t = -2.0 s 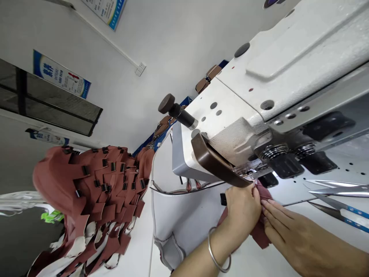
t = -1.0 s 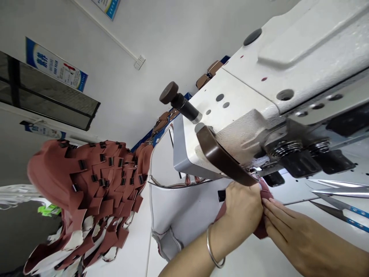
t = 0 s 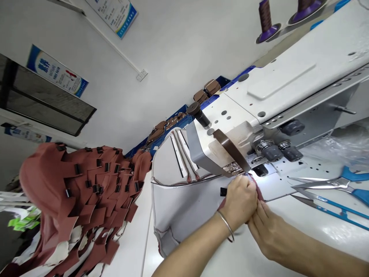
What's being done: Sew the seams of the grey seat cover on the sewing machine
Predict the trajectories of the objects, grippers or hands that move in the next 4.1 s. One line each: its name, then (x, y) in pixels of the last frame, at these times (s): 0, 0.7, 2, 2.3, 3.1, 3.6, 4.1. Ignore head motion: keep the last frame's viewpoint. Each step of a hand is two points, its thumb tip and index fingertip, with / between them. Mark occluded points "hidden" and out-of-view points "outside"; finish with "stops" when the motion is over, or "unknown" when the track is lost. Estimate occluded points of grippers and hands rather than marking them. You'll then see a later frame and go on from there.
left hand: (253, 187)/(252, 194) (256, 202)/(254, 198) (248, 194)/(251, 194) (249, 204)/(254, 195) (246, 194)/(250, 193) stops
right hand: (255, 229)/(243, 211) (253, 221)/(242, 209) (250, 217)/(241, 205) (253, 221)/(244, 206) (256, 223)/(246, 210) (257, 212)/(248, 199) (256, 202)/(248, 194)

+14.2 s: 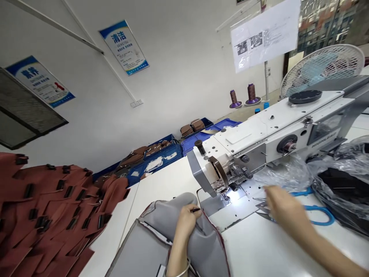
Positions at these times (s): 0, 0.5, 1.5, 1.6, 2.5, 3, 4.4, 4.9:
grey seat cover with red-brown facing: (164, 242) (165, 242) outside outside outside outside (181, 231) (181, 234)
small white strip: hidden hidden hidden (225, 223) (218, 233) (213, 234) (226, 206) (228, 210)
left hand: (200, 212)/(202, 213) (197, 215)/(200, 213) (206, 229)/(207, 222) (206, 229)/(208, 221) stops
right hand: (266, 197)/(261, 193) (267, 153)/(268, 155) unknown

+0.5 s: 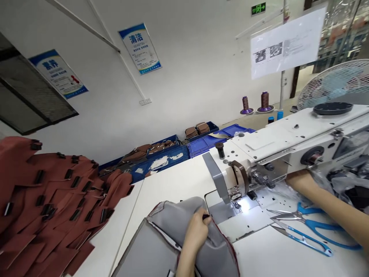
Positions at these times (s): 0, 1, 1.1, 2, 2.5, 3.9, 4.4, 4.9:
grey seat cover with red-brown facing: (173, 245) outside outside outside outside (188, 235) (187, 237) (185, 239)
small white strip: hidden hidden (238, 231) (230, 242) (226, 242) (237, 213) (238, 218) (236, 212)
left hand: (207, 219)/(210, 217) (217, 236)/(218, 228) (217, 236)/(219, 227) (216, 233)/(217, 227) (215, 234)/(220, 225) unknown

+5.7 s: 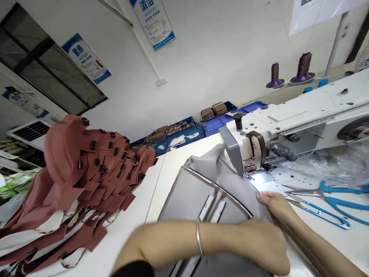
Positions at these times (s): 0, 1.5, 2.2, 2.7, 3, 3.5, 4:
grey seat cover with red-brown facing: (213, 212) (221, 227) (221, 226) (218, 222) (215, 218) stops
left hand: (278, 271)/(273, 266) (262, 208)/(261, 204) (259, 202)/(259, 200) (258, 202)/(259, 199) (252, 196)/(258, 193) (255, 197)/(257, 196) (252, 195)/(254, 195)
right hand: (255, 194)/(257, 199) (263, 196)/(261, 199) (263, 187)/(263, 190) (261, 191)/(262, 196) (261, 187)/(261, 191) (261, 187)/(260, 189) unknown

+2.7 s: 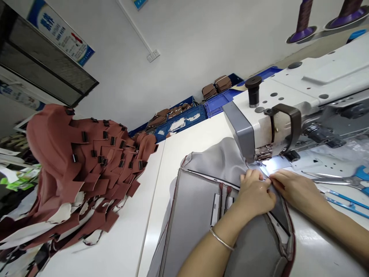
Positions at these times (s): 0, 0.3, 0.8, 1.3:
left hand: (269, 192)/(269, 188) (261, 185)/(269, 181) (265, 186)/(267, 185) (261, 183)/(263, 183)
right hand: (273, 179)/(272, 184) (272, 174)/(271, 178) (273, 174)/(270, 176) unknown

